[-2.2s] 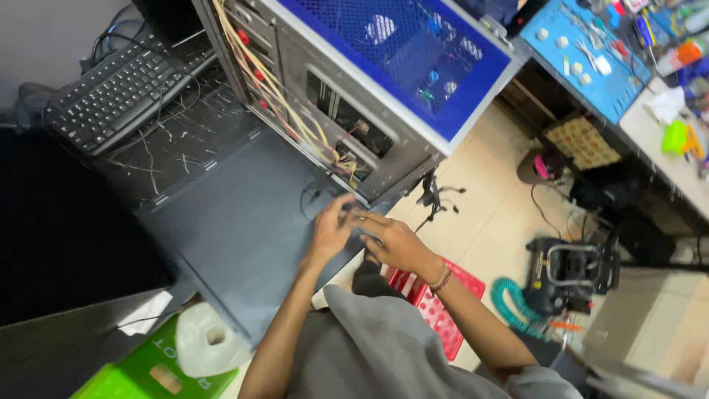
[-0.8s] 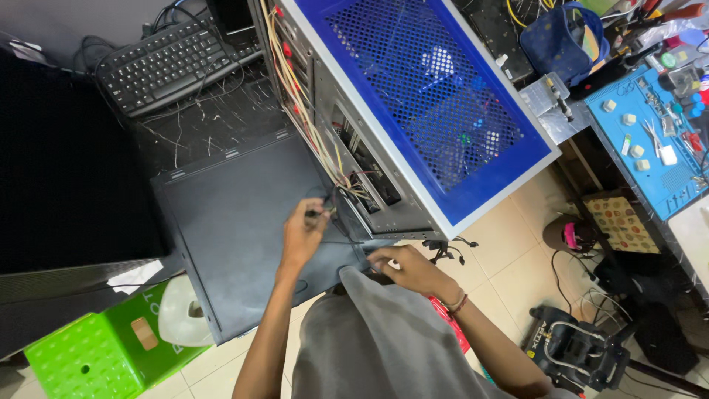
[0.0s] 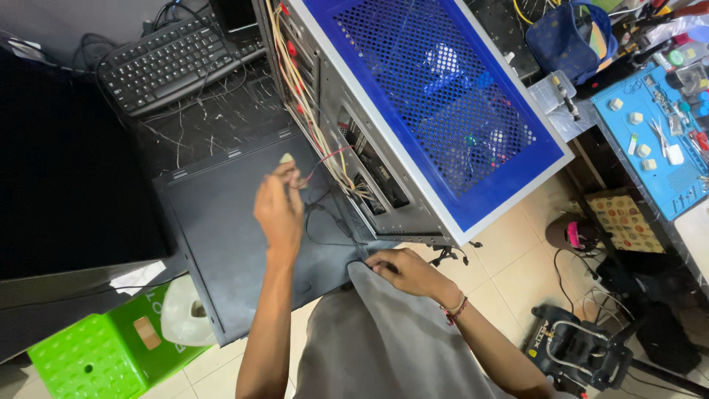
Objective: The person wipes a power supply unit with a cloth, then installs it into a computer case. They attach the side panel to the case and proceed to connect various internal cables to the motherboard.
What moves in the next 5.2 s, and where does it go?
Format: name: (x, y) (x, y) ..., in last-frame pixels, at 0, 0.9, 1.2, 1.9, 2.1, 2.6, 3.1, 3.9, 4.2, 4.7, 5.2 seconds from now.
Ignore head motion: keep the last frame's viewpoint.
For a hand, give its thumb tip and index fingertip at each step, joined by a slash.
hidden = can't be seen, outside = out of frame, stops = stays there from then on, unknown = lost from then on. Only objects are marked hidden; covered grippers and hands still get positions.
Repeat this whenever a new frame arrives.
red and black wire with white Molex connectors: (295, 174) (368, 234) (375, 241) (364, 247) (366, 246) (362, 245) (350, 229) (343, 221) (344, 219) (349, 207) (347, 183)
thin black cables: (335, 224) (323, 199) (323, 199) (323, 199) (323, 199) (323, 199) hidden hidden hidden hidden hidden
left hand: (294, 179)/(293, 187) (365, 229)/(361, 222) (377, 238)/(375, 222) (382, 190)/(391, 186) (395, 203)/(398, 193) (369, 168)/(369, 162) (350, 130)/(342, 125) (349, 125)/(346, 119) (341, 124)/(340, 123) (343, 130)/(339, 123) (355, 173)/(353, 162)
right hand: (376, 274)/(367, 271) (374, 260)/(362, 237) (374, 266)/(361, 261) (372, 265)/(372, 271) (371, 268)/(371, 272) (369, 266)/(366, 272) (365, 256)/(352, 256) (354, 255)/(341, 251) (355, 252)/(342, 247) (356, 240)/(344, 231) (352, 196)/(344, 185)

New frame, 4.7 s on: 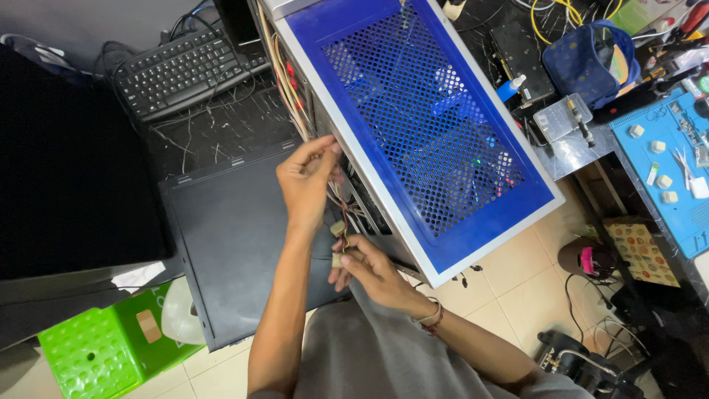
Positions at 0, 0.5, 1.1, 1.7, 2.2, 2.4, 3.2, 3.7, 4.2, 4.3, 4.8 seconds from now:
red and black wire with white Molex connectors: (339, 229) (339, 205) (331, 184) (338, 173) (337, 159) (334, 155) (334, 149) (336, 148) hidden hidden hidden
thin black cables: hidden hidden hidden hidden hidden hidden hidden hidden (325, 219) (328, 227) (326, 244)
left hand: (337, 153)/(334, 145) (347, 197)/(346, 185) (332, 182)/(323, 175) (336, 158)/(331, 155) (335, 169)/(330, 158) (337, 173)/(331, 153) (343, 164)/(338, 159) (336, 157)/(329, 158) (325, 218)/(330, 217) (329, 228)/(335, 225) (319, 230)/(328, 237)
right hand: (345, 263)/(334, 252) (343, 218)/(337, 207) (331, 212)/(329, 184) (344, 219)/(348, 191) (341, 222)/(345, 192) (344, 223)/(347, 194) (340, 229)/(343, 202) (342, 230)/(344, 202) (342, 250)/(333, 243) (346, 249)/(339, 249) (345, 265)/(343, 264)

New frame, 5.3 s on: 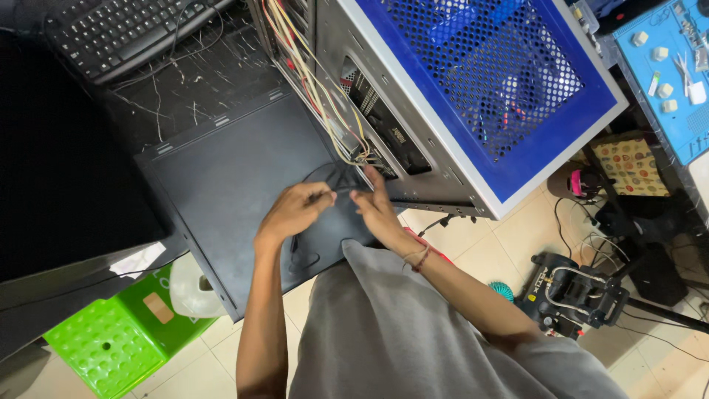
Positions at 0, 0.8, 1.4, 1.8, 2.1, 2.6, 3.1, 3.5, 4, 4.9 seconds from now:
thin black cables: (330, 194) (323, 201) (320, 189) (329, 189) (320, 196) (314, 208) (316, 204) (336, 194) (311, 188) (327, 198)
bundle of beige and yellow cables: (314, 86) (307, 91) (300, 85) (299, 83) (302, 82) (308, 82) stops
left hand: (332, 204)/(332, 213) (349, 185)/(357, 161) (339, 185)/(354, 162) (338, 154)/(347, 146) (348, 164)/(356, 157) (359, 172)/(355, 159) (360, 163)/(361, 156) (361, 158)/(356, 153) (371, 155)/(366, 160) (364, 189)/(370, 184)
right hand: (354, 199)/(369, 175) (353, 208)/(354, 197) (341, 202)/(345, 190) (345, 205)/(345, 172) (343, 213)/(345, 186) (349, 209)/(351, 196) (349, 210)/(350, 195) (351, 210)/(351, 195) (353, 209)/(356, 196) (357, 210)/(359, 196)

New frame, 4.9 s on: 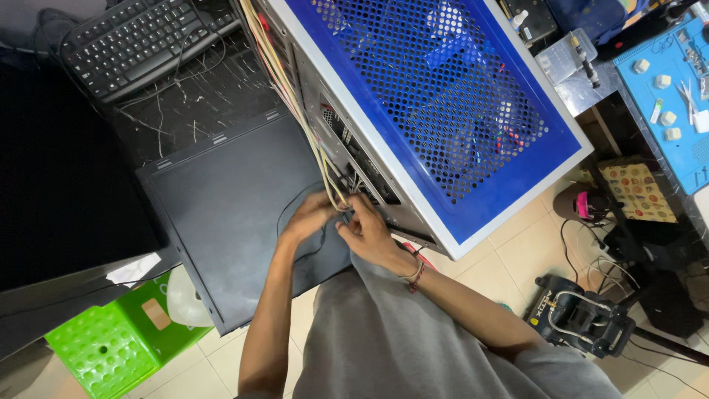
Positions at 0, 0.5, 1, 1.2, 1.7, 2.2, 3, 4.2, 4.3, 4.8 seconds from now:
thin black cables: (314, 216) (317, 219) (322, 218) (315, 220) (303, 202) (301, 191) (302, 191) (306, 205) (307, 207) (311, 202)
left hand: (350, 209)/(357, 204) (337, 230)/(341, 221) (346, 228)/(351, 223) (327, 216)/(335, 219) (341, 179)/(346, 203) (338, 185)/(334, 189) (350, 192)/(351, 179) (358, 178)/(356, 173) (349, 201)/(360, 185) (350, 197)/(354, 200)

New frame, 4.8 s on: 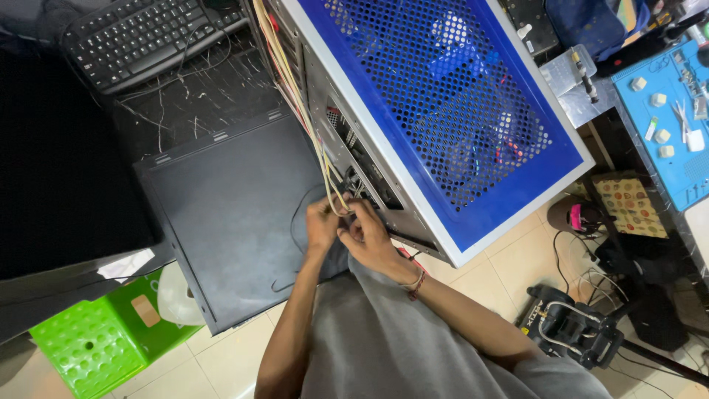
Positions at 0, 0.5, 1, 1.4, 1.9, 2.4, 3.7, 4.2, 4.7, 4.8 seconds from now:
thin black cables: (309, 203) (341, 188) (337, 209) (333, 212) (324, 217) (318, 201) (325, 198) (329, 198) (340, 192) (342, 190)
bundle of beige and yellow cables: (304, 111) (302, 108) (301, 109) (303, 111) (301, 103) (301, 103) (283, 100) (294, 100) stops
left hand: (349, 199)/(352, 203) (355, 185)/(343, 181) (356, 194)/(354, 195) (349, 185)/(341, 177) (331, 199)/(336, 197) (340, 211)/(338, 209) (340, 182)/(340, 176) (358, 199)/(351, 183) (344, 208)/(347, 194) (349, 206)/(351, 195)
right hand: (343, 237)/(345, 217) (330, 241)/(338, 218) (339, 239)/(348, 212) (332, 211)/(349, 207) (344, 188)/(332, 200) (343, 183)/(331, 180) (323, 204)/(316, 218) (328, 190)/(319, 201) (341, 184)/(339, 193) (346, 184)/(338, 193)

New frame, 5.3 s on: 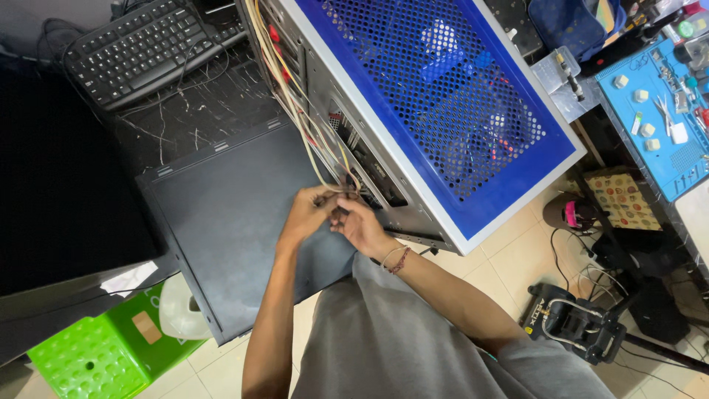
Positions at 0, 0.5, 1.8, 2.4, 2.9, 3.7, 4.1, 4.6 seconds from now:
thin black cables: (343, 194) (338, 202) (344, 205) (344, 204) (341, 210) (341, 210) (337, 208) (334, 205)
left hand: (348, 206)/(353, 194) (340, 188)/(346, 185) (353, 181)/(349, 183) (352, 206)/(354, 191) (348, 209)/(351, 184) (354, 188)/(346, 174) (339, 191)/(341, 183) (327, 198)/(332, 197)
right hand: (339, 200)/(333, 204) (340, 211)/(338, 205) (356, 201)/(339, 207) (358, 193)/(351, 210) (358, 208)/(348, 215) (350, 216)/(347, 237) (342, 205)/(344, 223) (339, 219)/(342, 235)

